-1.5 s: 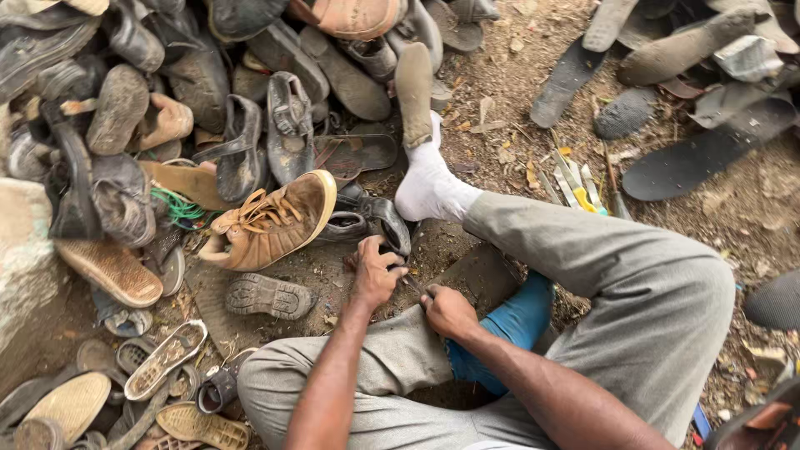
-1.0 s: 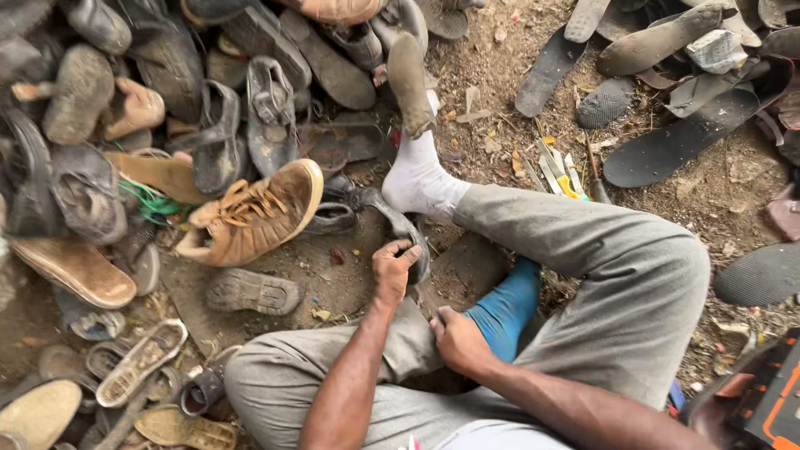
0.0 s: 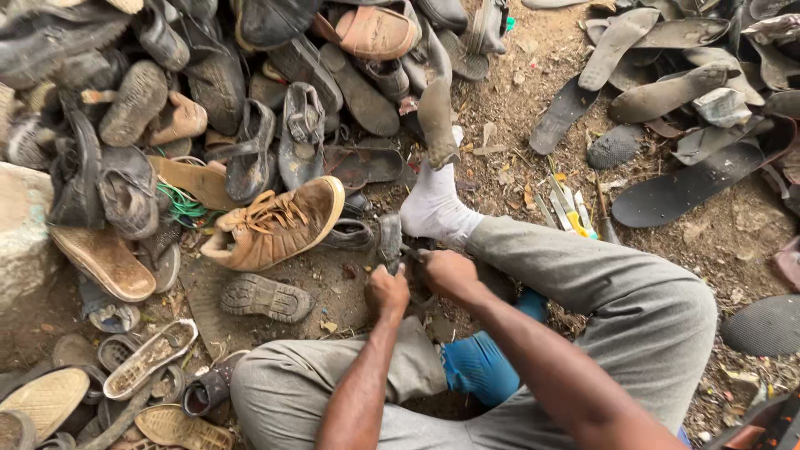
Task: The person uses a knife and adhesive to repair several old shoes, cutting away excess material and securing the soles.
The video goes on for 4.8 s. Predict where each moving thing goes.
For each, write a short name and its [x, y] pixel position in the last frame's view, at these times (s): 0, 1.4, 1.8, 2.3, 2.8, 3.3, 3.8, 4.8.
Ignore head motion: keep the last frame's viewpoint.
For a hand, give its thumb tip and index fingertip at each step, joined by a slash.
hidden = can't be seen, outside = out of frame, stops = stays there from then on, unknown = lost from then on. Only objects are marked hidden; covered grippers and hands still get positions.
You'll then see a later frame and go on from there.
blue-handled knife: [414, 252] hidden [478, 267] [459, 281] [446, 301] stops
tan lace-up sneaker: [276, 226] [276, 226] [276, 226] [276, 226] [266, 230] [374, 277] [422, 287] [472, 328]
small dark shoe sole: [421, 285] [421, 285] [426, 267] hidden hidden hidden hidden hidden
left hand: [403, 265]/[395, 276] [604, 225]/[588, 171] [414, 275]/[422, 285] [144, 331]/[163, 302] [334, 225]/[317, 171] [391, 254]/[322, 242] [419, 301]/[414, 271] [282, 258]/[281, 248]
right hand: [426, 262]/[420, 256] [478, 303]/[473, 297] [483, 283]/[479, 267] [473, 295]/[465, 278] [459, 311]/[451, 285] [448, 294]/[445, 254] [439, 292]/[432, 268] [504, 248]/[507, 218]

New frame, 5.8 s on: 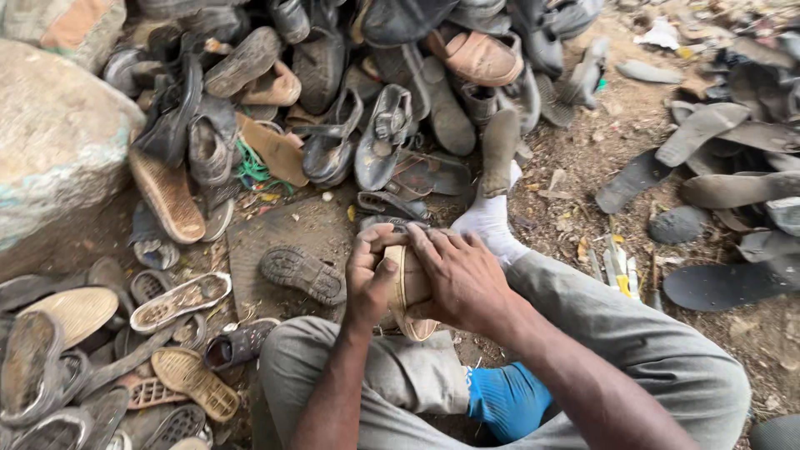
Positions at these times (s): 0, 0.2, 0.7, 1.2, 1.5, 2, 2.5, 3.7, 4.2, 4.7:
blue-handled knife: [502, 294] [502, 294] [502, 294] [502, 294] [502, 294] [502, 294] [502, 294] [502, 294] [476, 298] [465, 272]
tan lace-up sneaker: [410, 290] [415, 288] [417, 288] [455, 227] [437, 259] [436, 284] [438, 272] hidden hidden hidden
small black shoe with treaded sole: [302, 274] [302, 274] [302, 274] [302, 274] [302, 274] [302, 274] [302, 274] [299, 261] [332, 244] [369, 257]
left hand: [391, 261]/[389, 227] [396, 254]/[417, 238] [405, 243]/[421, 240] [446, 280]/[446, 251] [393, 249]/[379, 241] [446, 233]/[431, 232] [475, 300]/[472, 267] [329, 252]/[304, 249] [349, 249]/[300, 238] [369, 262]/[354, 253]
right hand: [411, 310]/[410, 221] [415, 308]/[427, 245] [417, 291]/[427, 256] [459, 229]/[478, 191] [505, 245]/[499, 259] [439, 245]/[438, 225] [459, 261]/[463, 239] [692, 46]/[693, 20] [485, 306]/[475, 280] [478, 289]/[476, 278]

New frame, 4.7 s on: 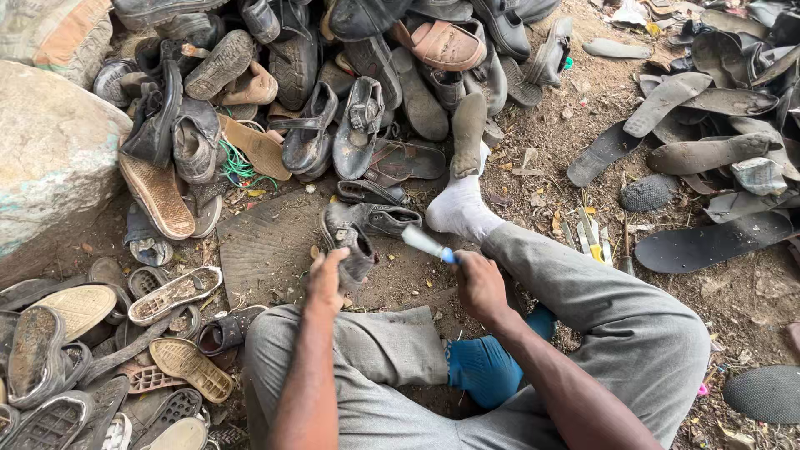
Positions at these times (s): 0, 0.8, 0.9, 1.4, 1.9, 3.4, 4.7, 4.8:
blue-handled knife: [431, 246] [469, 239] [460, 255] [439, 243] [436, 237] [445, 283] [492, 327] [503, 309]
small black shoe with treaded sole: [349, 244] [406, 241] [410, 243] [414, 242] [414, 239] [440, 245] [488, 266] [490, 269]
left hand: [351, 250]/[337, 243] [397, 256]/[384, 245] [406, 256]/[394, 252] [425, 250]/[417, 254] [424, 248]/[416, 250] [439, 278]/[429, 276] [479, 251]/[484, 262] [489, 254]/[490, 266]
right hand: [456, 268]/[454, 258] [475, 266]/[472, 258] [465, 272]/[467, 267] [447, 269]/[445, 255] [444, 274]/[440, 260] [433, 296]/[430, 291] [472, 337]/[479, 326] [480, 317]/[487, 309]

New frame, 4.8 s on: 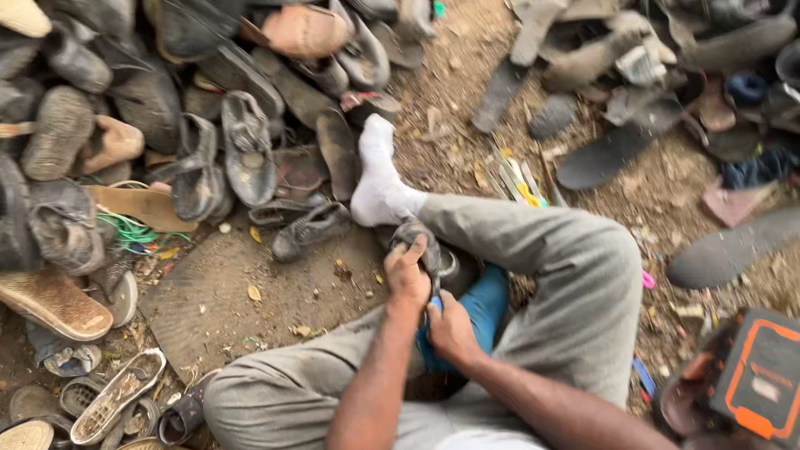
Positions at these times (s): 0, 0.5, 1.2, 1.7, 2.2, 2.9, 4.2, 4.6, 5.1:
blue-handled knife: [435, 296] [427, 291] [393, 274] [390, 284] [390, 297] hidden [376, 270] [372, 279] [367, 289]
small black shoe with treaded sole: [421, 251] [380, 275] [350, 266] [349, 263] [345, 255] [371, 252] [323, 284] [342, 273] [328, 285]
left hand: [421, 233]/[427, 244] [415, 277]/[411, 279] [371, 243]/[363, 250] [361, 239]/[356, 249] [343, 242]/[349, 245] [377, 269]/[372, 270] [354, 284]/[329, 290] [353, 288]/[343, 299] [346, 298]/[341, 316]
right hand: [432, 298]/[437, 287] [429, 299]/[423, 293] [401, 283]/[399, 277] [397, 293]/[395, 285] [399, 309]/[398, 304] [393, 271]/[393, 270] [393, 291]/[387, 278] [378, 293]/[367, 272] [387, 306]/[381, 303]

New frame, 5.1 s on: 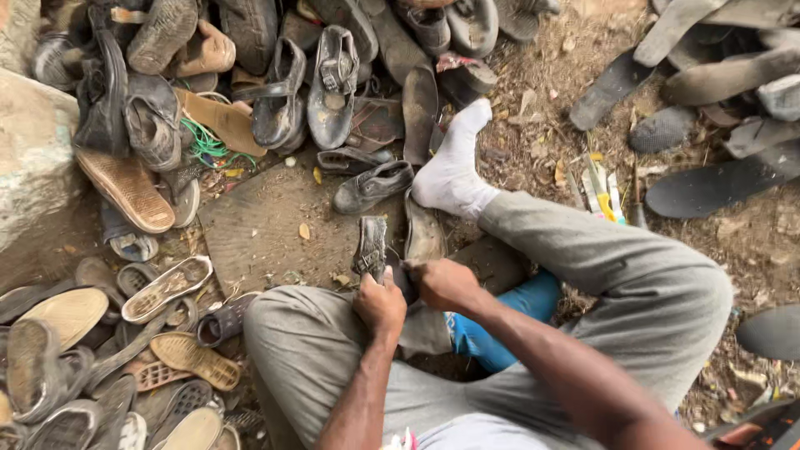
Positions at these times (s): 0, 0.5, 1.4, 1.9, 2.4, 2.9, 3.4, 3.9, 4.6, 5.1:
blue-handled knife: [410, 265] [420, 267] [441, 271] [442, 276] [456, 236] [465, 231] [457, 242] [442, 250] [383, 236] [449, 162]
small black shoe with treaded sole: [374, 252] [366, 300] [404, 238] [426, 53] hidden hidden hidden hidden hidden hidden
small dark shoe sole: [424, 234] [424, 234] hidden hidden [416, 255] hidden hidden hidden hidden hidden
small dusty black lace-up shoe: [372, 186] [372, 186] [372, 186] [372, 186] [372, 186] [372, 186] [360, 201] [361, 223] [366, 225] [376, 236]
left hand: [388, 269]/[380, 285] [384, 311]/[383, 317] [426, 269]/[403, 242] [459, 124]/[451, 121] [410, 252]/[400, 267] [411, 253]/[405, 253] [394, 202]/[379, 189] [381, 227]/[371, 227] [374, 252]/[378, 255] [356, 213]/[363, 208]
right hand: [427, 287]/[420, 282] [446, 323]/[422, 296] [449, 282]/[438, 261] [449, 292]/[440, 276] [462, 255]/[462, 237] [475, 257]/[472, 238] [467, 263]/[466, 246] [455, 270]/[453, 251] [389, 265]/[397, 260] [438, 203]/[431, 204]

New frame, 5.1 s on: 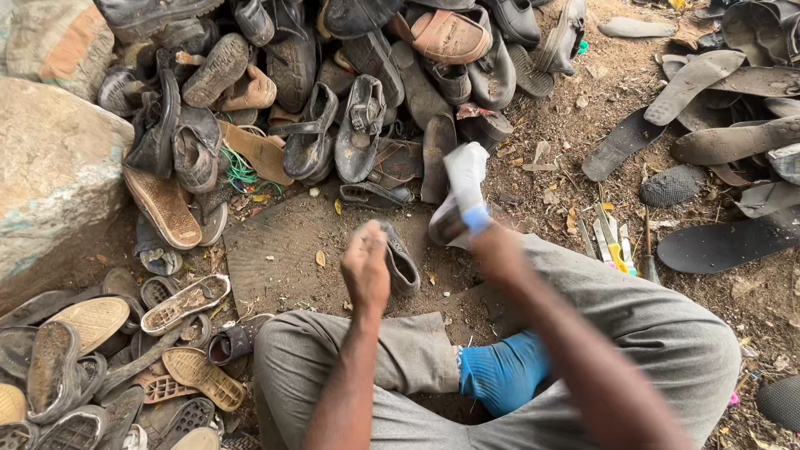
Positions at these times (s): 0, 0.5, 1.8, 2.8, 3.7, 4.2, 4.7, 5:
blue-handled knife: [469, 198] [551, 215] [429, 276] [437, 290] [442, 310] [443, 314] [451, 308] [464, 294]
small dusty black lace-up shoe: [398, 259] [408, 238] [408, 243] [416, 247] [428, 252] [437, 261] [445, 258] [455, 254]
left hand: [381, 237]/[388, 233] [400, 263]/[395, 257] [411, 271]/[405, 273] [415, 270]/[402, 273] [444, 272]/[442, 274] [449, 276]/[449, 277] [443, 290]/[440, 280] [469, 281]/[463, 275]
right hand: [457, 234]/[450, 235] [556, 246]/[552, 260] [451, 304]/[449, 288] [438, 298]/[441, 302] [443, 329]/[444, 327] [442, 324]/[443, 327] [452, 319]/[450, 327] [464, 303]/[463, 315]

